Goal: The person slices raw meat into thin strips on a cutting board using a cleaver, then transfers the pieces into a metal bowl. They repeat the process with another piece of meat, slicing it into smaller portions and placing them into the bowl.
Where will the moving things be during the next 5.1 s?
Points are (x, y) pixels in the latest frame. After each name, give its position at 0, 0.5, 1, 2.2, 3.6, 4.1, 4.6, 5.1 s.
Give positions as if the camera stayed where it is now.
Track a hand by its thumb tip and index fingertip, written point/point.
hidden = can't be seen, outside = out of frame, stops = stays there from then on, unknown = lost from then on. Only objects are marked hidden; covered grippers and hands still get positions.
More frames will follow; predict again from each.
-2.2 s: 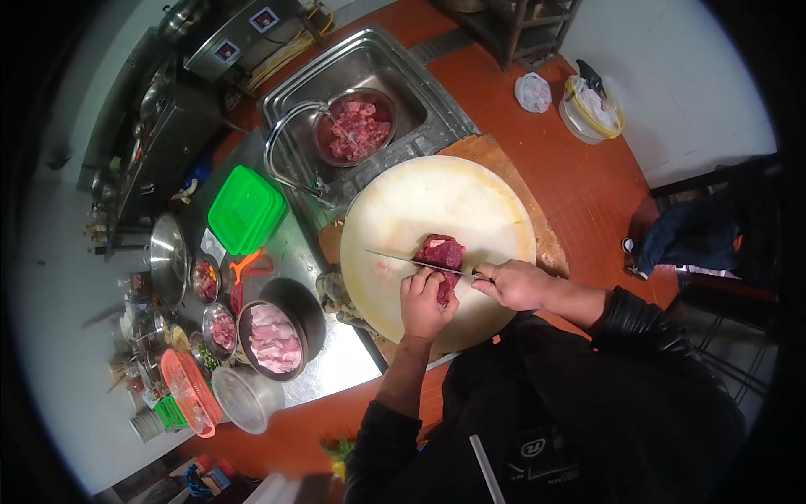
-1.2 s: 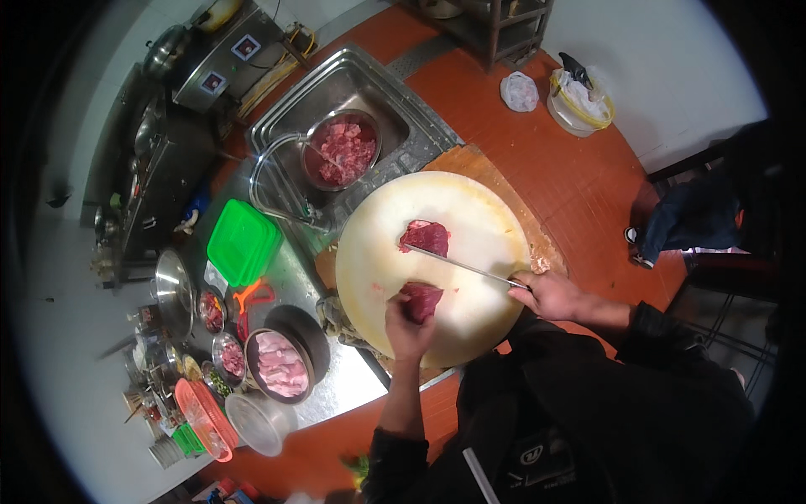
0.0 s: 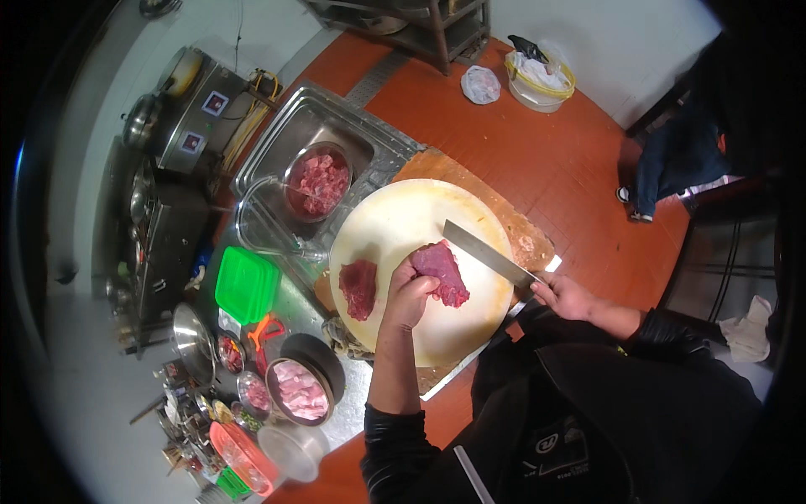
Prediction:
steel cleaver: (491, 256) (481, 269) (475, 293) (469, 284) (468, 307) (471, 288) stops
marbled piece of raw red meat: (440, 272) (431, 324) (449, 315) (426, 310) (422, 321) (429, 324) (417, 318) (421, 317)
left hand: (432, 282)/(442, 249) (447, 333)/(424, 310) (466, 337)/(457, 323) (450, 320)/(419, 309) (450, 323)/(436, 322) (440, 338)/(417, 338) (431, 334)/(409, 331) (429, 325)/(418, 318)
right hand: (533, 287)/(529, 286) (529, 304)/(522, 285) (528, 320)/(509, 297) (529, 301)/(521, 293) (514, 317)/(508, 305) (531, 298)/(524, 288) stops

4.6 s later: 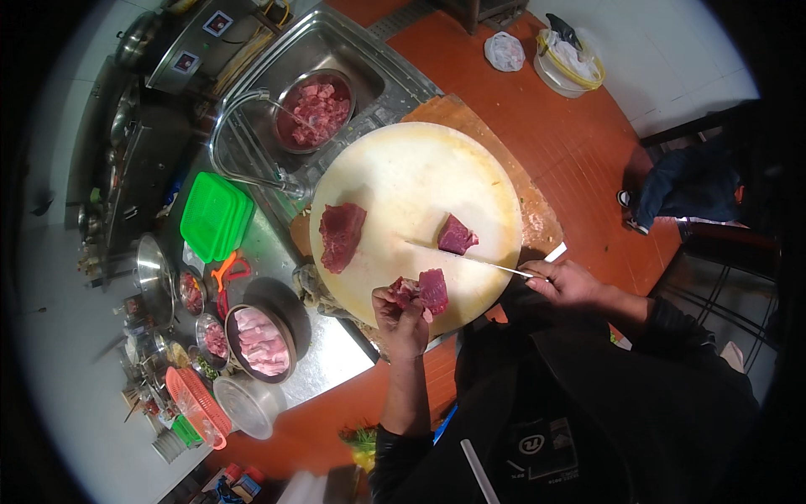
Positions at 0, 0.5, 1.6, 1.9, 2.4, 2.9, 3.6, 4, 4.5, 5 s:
steel cleaver: (469, 257) (467, 257) (465, 267) (465, 267) (463, 261) (449, 273) (416, 267) (472, 277) (461, 266) (456, 267)
marbled piece of raw red meat: (423, 292) (424, 284) (430, 286) (435, 277) (433, 275) (427, 262) (436, 285) stops
left hand: (418, 302)/(394, 296) (414, 291)/(403, 280) (431, 299)/(423, 289) (442, 294)/(440, 281) (436, 285)/(434, 273) (434, 279)/(431, 265) (438, 280)/(432, 269) (438, 283)/(435, 268) (438, 286)/(434, 275) (437, 290)/(433, 277)
right hand: (529, 284)/(522, 270) (528, 284)/(522, 271) (525, 293)/(515, 282) (527, 292)/(518, 278) (527, 294)/(522, 273) (504, 303)/(504, 281) (483, 290)/(482, 270) (535, 293)/(532, 273) (535, 285)/(525, 265) (513, 283)/(505, 268)

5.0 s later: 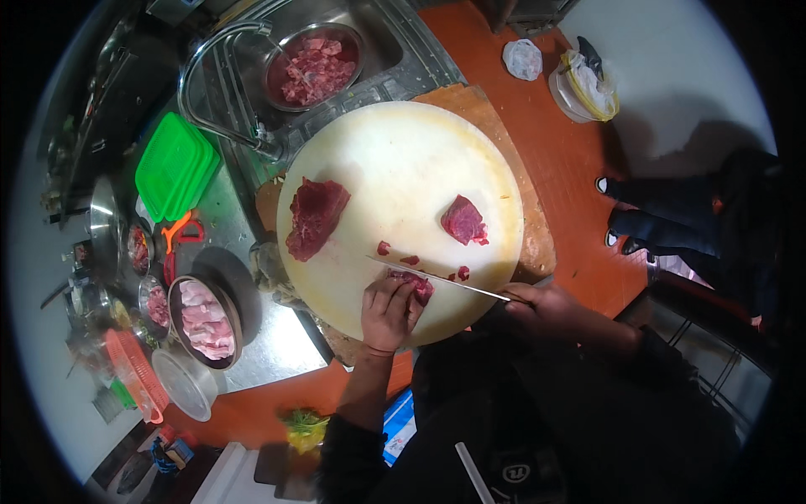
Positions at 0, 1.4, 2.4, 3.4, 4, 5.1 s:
steel cleaver: (441, 278) (447, 271) (453, 294) (378, 289) (388, 296) (394, 300)
marbled piece of raw red meat: (414, 286) (410, 294) (417, 301) (408, 305) (402, 287) (403, 290)
left hand: (411, 297)/(410, 283) (405, 308)/(411, 299) stops
right hand: (501, 310)/(493, 290) (519, 314)/(512, 293) (516, 322)/(510, 301) (469, 317)/(465, 298) (476, 323)/(472, 304) (475, 326)/(474, 307)

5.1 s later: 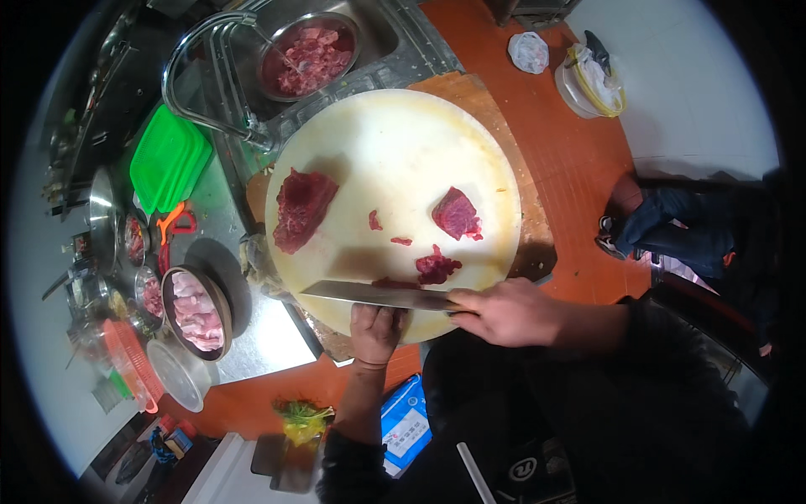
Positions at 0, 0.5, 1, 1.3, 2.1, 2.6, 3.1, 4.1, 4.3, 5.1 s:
steel cleaver: (380, 296) (424, 292) (376, 297) (345, 294) (436, 310) (437, 306) (401, 301) (409, 302) (417, 302) (386, 299)
marbled piece of raw red meat: (394, 285) (405, 302) (391, 286) (375, 281) (394, 292) (397, 290) stops
right hand: (464, 327)/(466, 306) (492, 316)/(488, 298) (468, 322)/(463, 303) (436, 319)/(429, 296) (528, 334)/(516, 306) (500, 327)/(496, 307) (488, 328)/(486, 306) (492, 328)/(485, 302) (484, 326)/(476, 303) (483, 324)/(471, 301)

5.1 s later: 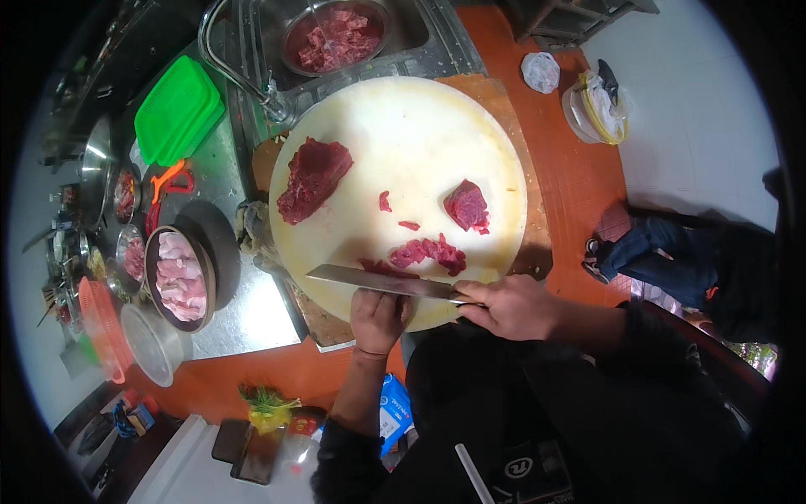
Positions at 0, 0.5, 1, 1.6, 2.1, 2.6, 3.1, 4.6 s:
steel cleaver: (385, 283) (409, 285) (399, 287) (436, 274) (440, 292) (438, 279) (419, 282) (423, 275)
marbled piece of raw red meat: (390, 272) (394, 273) (392, 276) (402, 288) (397, 280) (401, 287) (407, 290) (400, 283)
right hand: (481, 318)/(470, 295) (484, 307)/(479, 289) (491, 319)/(489, 299) (513, 310)/(504, 286) (526, 314)/(518, 293) (525, 307)/(516, 290) (498, 302)/(488, 285) (497, 307)/(490, 288)

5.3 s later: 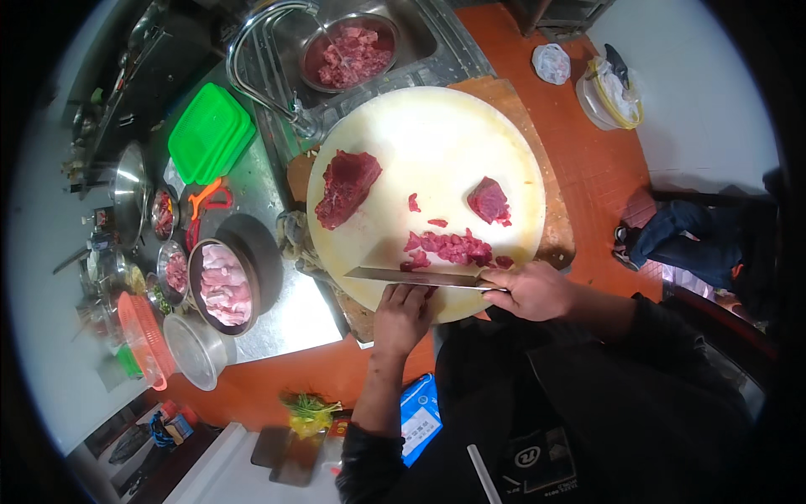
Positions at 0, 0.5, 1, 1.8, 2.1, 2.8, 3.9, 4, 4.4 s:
steel cleaver: (418, 278) (470, 259) (465, 258) (464, 255) (466, 256) (463, 259) (450, 281) (450, 281) (404, 261)
marbled piece of raw red meat: (422, 289) (394, 312) (418, 272) (411, 272) (397, 272) (410, 277) (421, 276) stops
left hand: (421, 302)/(426, 287) (412, 319)/(406, 296) (406, 293)/(395, 271) (389, 269)/(400, 264) (404, 273)/(397, 263) (421, 301)/(410, 280) (416, 283)/(418, 272) stops
right hand: (492, 297)/(485, 277) (532, 291)/(521, 274) (533, 297)/(522, 281) (530, 293)/(521, 281) (529, 294)/(520, 282) (521, 299)/(512, 286) (521, 319)/(515, 299) (526, 320)/(523, 301) (472, 289)/(471, 272)

